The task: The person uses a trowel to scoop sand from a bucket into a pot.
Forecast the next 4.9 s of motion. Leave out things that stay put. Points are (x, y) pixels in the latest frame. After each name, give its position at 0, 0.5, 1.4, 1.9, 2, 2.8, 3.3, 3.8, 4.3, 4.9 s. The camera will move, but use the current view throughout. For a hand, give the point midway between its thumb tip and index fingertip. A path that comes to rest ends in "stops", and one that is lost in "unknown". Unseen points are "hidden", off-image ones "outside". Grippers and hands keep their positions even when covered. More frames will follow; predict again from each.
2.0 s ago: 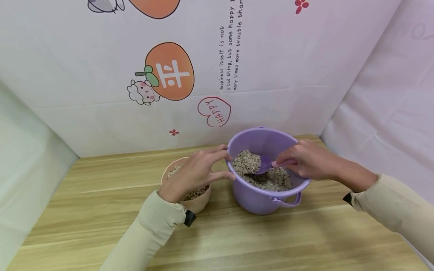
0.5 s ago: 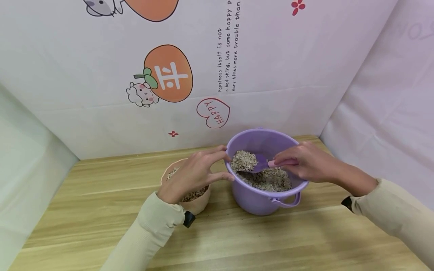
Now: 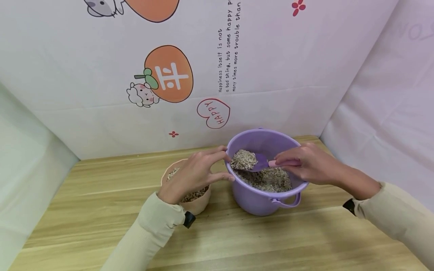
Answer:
purple trowel with pink handle: (264, 163) (264, 163) (265, 161) (266, 160) (266, 158) (267, 152) (267, 150) (256, 150) (240, 153) (220, 160)
left hand: (236, 173) (237, 173) (237, 172) (236, 172) (236, 172) (228, 168) (211, 168) (189, 173) (178, 182) (172, 191)
right hand: (282, 167) (281, 166) (285, 165) (284, 164) (285, 163) (290, 159) (290, 156) (281, 158) (259, 159) (240, 165)

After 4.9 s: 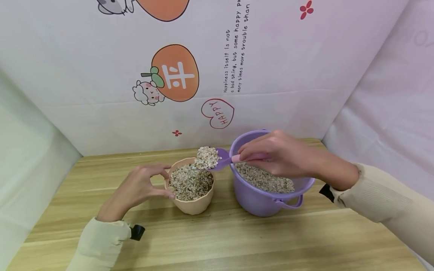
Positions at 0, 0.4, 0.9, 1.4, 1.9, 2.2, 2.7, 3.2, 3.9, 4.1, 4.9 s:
purple trowel with pink handle: (227, 160) (220, 165) (217, 169) (220, 169) (220, 165) (220, 164) (235, 151) (268, 140) (284, 164) (286, 169) (284, 178)
left hand: (176, 190) (175, 190) (175, 190) (175, 190) (176, 190) (175, 190) (175, 190) (176, 190) (196, 180) (204, 178) (238, 171)
right hand: (246, 165) (237, 169) (233, 170) (236, 170) (238, 167) (239, 164) (256, 156) (293, 147) (304, 168) (302, 173) (298, 179)

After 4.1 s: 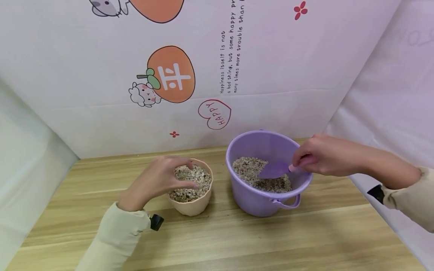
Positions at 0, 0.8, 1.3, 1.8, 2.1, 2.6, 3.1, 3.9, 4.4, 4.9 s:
purple trowel with pink handle: (282, 169) (280, 178) (279, 180) (275, 179) (275, 179) (273, 178) (271, 175) (269, 172) (267, 171) (266, 170)
left hand: (201, 179) (235, 171) (240, 173) stops
right hand: (298, 172) (295, 179) (294, 180) (291, 181) (288, 182) (287, 179) (285, 175) (284, 173) (281, 172) (280, 171)

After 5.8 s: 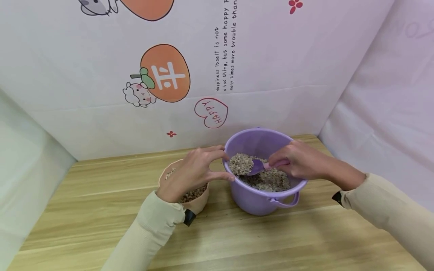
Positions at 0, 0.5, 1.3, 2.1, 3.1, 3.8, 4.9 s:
purple trowel with pink handle: (260, 166) (260, 166) (260, 163) (262, 161) (266, 158) (268, 154) (269, 148)
right hand: (276, 168) (276, 167) (279, 165) (281, 165) (284, 163) (289, 161) (292, 155)

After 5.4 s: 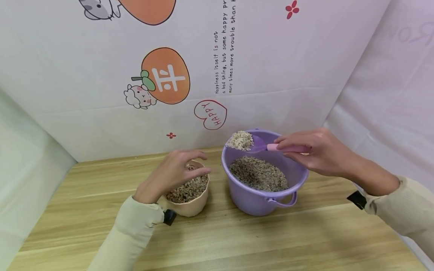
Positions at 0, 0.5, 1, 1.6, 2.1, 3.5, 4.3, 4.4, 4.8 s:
purple trowel with pink handle: (262, 146) (254, 145) (239, 149) (217, 160) (204, 165) (205, 171) (217, 160) (219, 157) (239, 144)
left hand: (214, 167) (197, 169) (181, 175) (170, 191) (169, 192) (170, 191) (169, 192) (169, 191) (176, 182)
right hand: (285, 154) (276, 152) (257, 156) (237, 165) (222, 168) (223, 171) (237, 161) (240, 160) (263, 148)

